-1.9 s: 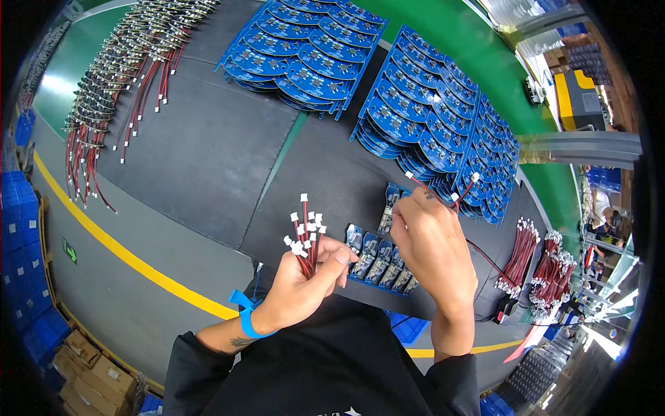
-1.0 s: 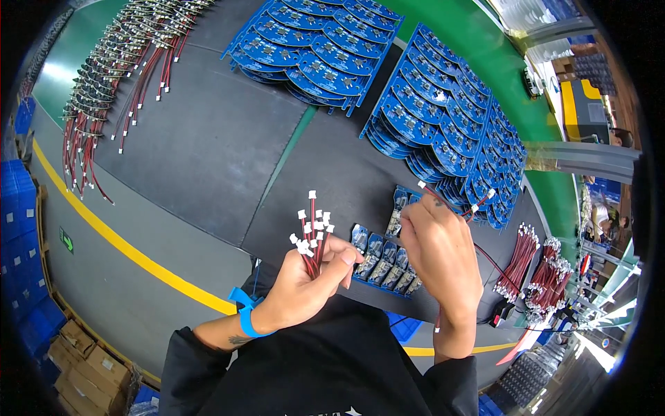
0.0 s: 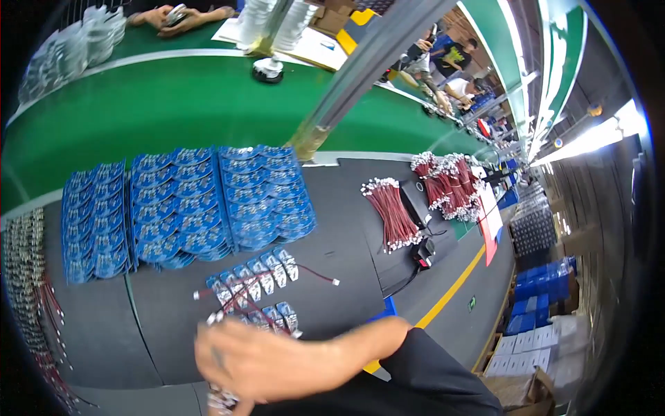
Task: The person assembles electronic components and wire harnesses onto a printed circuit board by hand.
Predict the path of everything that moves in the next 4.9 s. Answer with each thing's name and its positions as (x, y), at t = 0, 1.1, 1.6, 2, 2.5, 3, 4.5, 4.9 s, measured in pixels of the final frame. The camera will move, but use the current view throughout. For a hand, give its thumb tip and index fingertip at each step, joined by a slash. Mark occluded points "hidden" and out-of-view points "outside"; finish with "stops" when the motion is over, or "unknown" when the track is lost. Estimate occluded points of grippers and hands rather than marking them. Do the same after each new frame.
small bunch of red-black wires with white plugs: (221, 399) (307, 379) (264, 376) (254, 379) (231, 392) (245, 387) (260, 369) (266, 365)
strip of six small blue circuit boards: (266, 321) (266, 321) (266, 321) (266, 321) (254, 330) (267, 310) stops
red-black wire with white plugs: hidden hidden (325, 335) (314, 340) (319, 346) (320, 342) (298, 308) (286, 305)
left hand: (254, 396)/(254, 383) (320, 382)/(320, 371) (282, 359)/(300, 356) (265, 358)/(290, 361) (240, 381)/(218, 362) (262, 375)/(257, 356) (279, 361)/(287, 361) (283, 361)/(290, 363)
right hand: (236, 379)/(215, 359) (311, 379)/(310, 371) (340, 332)/(335, 331) (379, 317)/(374, 319) (317, 329)/(319, 327) (332, 311)/(333, 308) (264, 331)/(264, 328) (267, 342)/(261, 334)

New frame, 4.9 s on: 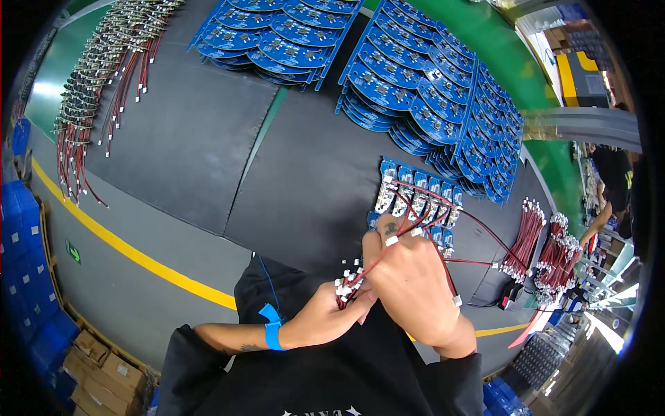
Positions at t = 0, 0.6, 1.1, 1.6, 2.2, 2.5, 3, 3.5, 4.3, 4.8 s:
small bunch of red-black wires with white plugs: (348, 288) (351, 290) (366, 309) (331, 299) (334, 290) (339, 295) (340, 295) (349, 295) (355, 298) (346, 296)
red-black wire with white plugs: (460, 261) (466, 259) (388, 277) stops
red-black wire with white plugs: hidden hidden hidden (396, 301) (395, 288) (471, 293) (474, 281) (466, 283) (430, 301) (430, 301)
red-black wire with white plugs: hidden hidden hidden hidden hidden hidden hidden hidden (388, 302) (402, 301)
left hand: (371, 297)/(373, 303) (375, 300)/(369, 313) (381, 313)/(374, 325) (359, 296)/(373, 298) (366, 294)/(370, 299) (367, 300)/(374, 300) (368, 300)/(373, 301) (376, 301)/(379, 303) (381, 316)/(387, 305) (378, 298)/(381, 301)
right hand: (380, 271)/(387, 260) (388, 265)/(387, 252) (381, 303)/(388, 284) (402, 307)/(402, 293) (403, 293)/(409, 284) (409, 259)/(414, 254) (415, 264)/(418, 257) (407, 269)/(411, 260) (396, 303)/(406, 297) (395, 305)/(397, 290)

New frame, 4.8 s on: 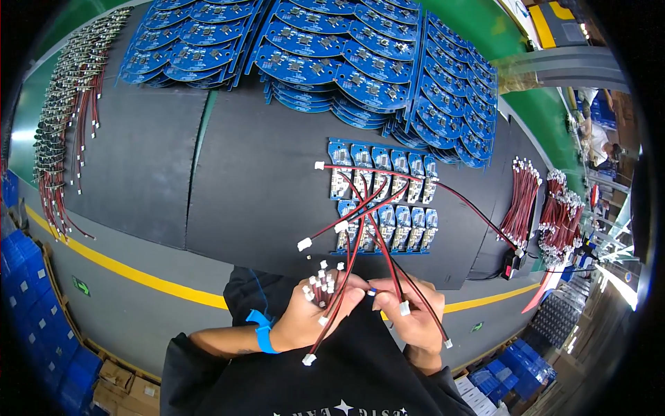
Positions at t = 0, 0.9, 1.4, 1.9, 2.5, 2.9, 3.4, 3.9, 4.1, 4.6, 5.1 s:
small bunch of red-black wires with white plugs: (322, 290) (340, 293) (350, 295) (357, 291) (358, 292) (352, 285) (323, 272) (337, 284) (345, 295) (342, 287) (349, 294)
red-black wire with white plugs: (378, 292) (472, 270) (474, 269) (375, 290) stops
red-black wire with white plugs: hidden hidden hidden hidden hidden hidden (403, 316) (414, 322) (399, 311) (401, 299) (443, 254)
left hand: (355, 290)/(361, 291) (368, 302)/(365, 305) (364, 301)/(368, 305) (375, 312)/(375, 306) (358, 295)/(381, 287) (362, 293)/(376, 298) (341, 270)/(351, 299) (354, 300)/(363, 304) (380, 319)/(379, 304) (377, 299)/(357, 307) (374, 302)/(374, 306)
right hand: (376, 295)/(375, 279) (400, 243)/(404, 236) (403, 255)/(405, 246) (401, 283)/(397, 260) (353, 321)/(359, 306) (364, 323)/(374, 313) (454, 294)/(445, 291) (446, 320)/(450, 316) (402, 305)/(408, 299) (393, 303)/(398, 293) (423, 249)/(424, 242)

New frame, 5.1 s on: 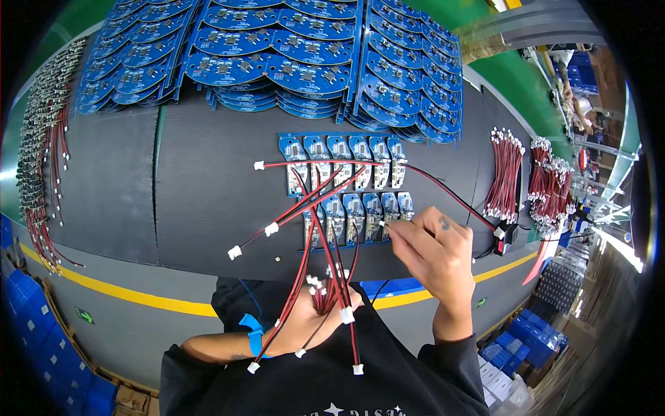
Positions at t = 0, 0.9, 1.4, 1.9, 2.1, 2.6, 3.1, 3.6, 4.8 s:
small bunch of red-black wires with white plugs: (327, 292) (339, 289) (343, 290) (351, 289) (328, 279) (333, 280) (326, 281) (331, 279) (308, 287)
red-black wire with white plugs: (421, 239) (427, 238) (408, 262) (384, 290) stops
red-black wire with white plugs: hidden hidden hidden hidden (396, 293) (389, 289) (417, 269) (473, 245) (409, 281)
left hand: (354, 297)/(356, 301) (362, 302)/(356, 307) (358, 303)/(359, 305) (364, 303)/(363, 309) (353, 281)/(364, 297) (359, 286)/(359, 298) (356, 287)/(359, 292) (361, 291)/(361, 293) (340, 298)/(339, 305)
right hand: (399, 236)/(398, 229) (397, 242)/(394, 232) (393, 279)/(384, 255) (371, 293)/(374, 284) (410, 288)/(414, 277) (377, 296)/(375, 285) (394, 268)/(398, 260) (403, 231)/(407, 230) (370, 291)/(375, 273)

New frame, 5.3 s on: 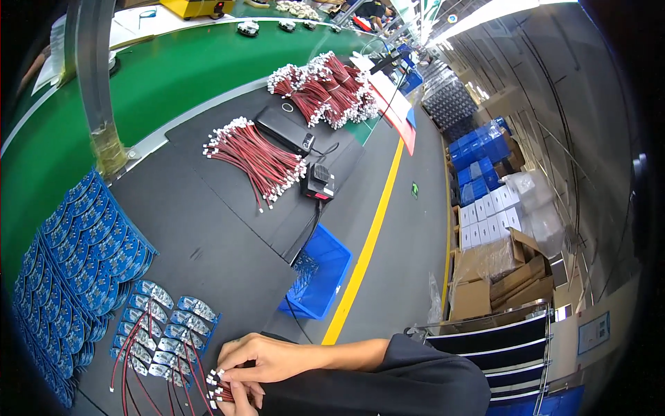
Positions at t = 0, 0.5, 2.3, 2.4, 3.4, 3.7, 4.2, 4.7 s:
small bunch of red-black wires with white plugs: (221, 391) (221, 395) (219, 385) (214, 383) (310, 186) (202, 185) stops
strip of six small blue circuit boards: (183, 341) (183, 341) (183, 341) (183, 341) (183, 341) (183, 341) (201, 358) (203, 378)
red-black wire with white plugs: (201, 411) (201, 411) (201, 411) (201, 411) (201, 411) (201, 411) outside hidden
red-black wire with white plugs: (193, 406) (193, 406) (193, 406) (193, 406) (193, 406) (193, 406) outside hidden
red-black wire with white plugs: (217, 385) (217, 385) (217, 385) (217, 385) (217, 385) (217, 385) (226, 399) hidden
red-black wire with white plugs: (204, 380) (204, 380) (204, 380) (204, 380) (204, 380) (204, 380) (233, 406) outside
red-black wire with white plugs: hidden (239, 340) (249, 277) (247, 276) (217, 356) (217, 356) (225, 396) outside
left hand: (232, 377)/(250, 383) (215, 382)/(228, 376) (252, 363)/(262, 366) (250, 365)/(257, 361) (323, 369)/(311, 353) (254, 401)/(245, 396) (208, 413)/(183, 396) outside
right hand: (229, 380)/(222, 375) (242, 347)/(231, 339) (220, 309)/(222, 309) (217, 310)/(216, 309) (339, 191)/(331, 198) (246, 222)/(246, 208) (222, 310)/(212, 297) (229, 330)/(222, 330)

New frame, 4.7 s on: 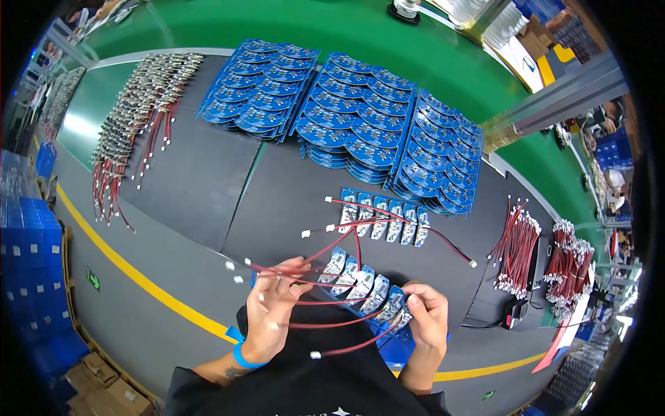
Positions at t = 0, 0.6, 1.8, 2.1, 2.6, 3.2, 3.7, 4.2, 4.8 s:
strip of six small blue circuit boards: (366, 290) (347, 303) (222, 224) (224, 211) (227, 207) (235, 209) (245, 211) (257, 200) (258, 208)
red-black wire with white plugs: (332, 324) (311, 366) hidden hidden hidden hidden hidden hidden hidden
red-black wire with white plugs: (364, 344) (359, 384) hidden hidden hidden hidden hidden hidden hidden
stack of small wired circuit boards: hidden hidden hidden hidden hidden hidden hidden (236, 240) (226, 252)
left hand: (296, 291)/(289, 267) (264, 291)/(297, 283) (211, 230)/(220, 244) (216, 216)/(225, 232) (223, 207)/(229, 230) (232, 209)/(237, 229) (240, 214)/(247, 227) (244, 206)/(241, 221) (239, 216)/(238, 234)
right hand: (409, 298)/(403, 291) (409, 297)/(390, 293) (247, 274)/(253, 269) (244, 277)/(260, 276) (238, 282)/(260, 288) (248, 271)/(252, 275) (257, 259)/(259, 266) (270, 250)/(268, 255) (272, 252)/(267, 254)

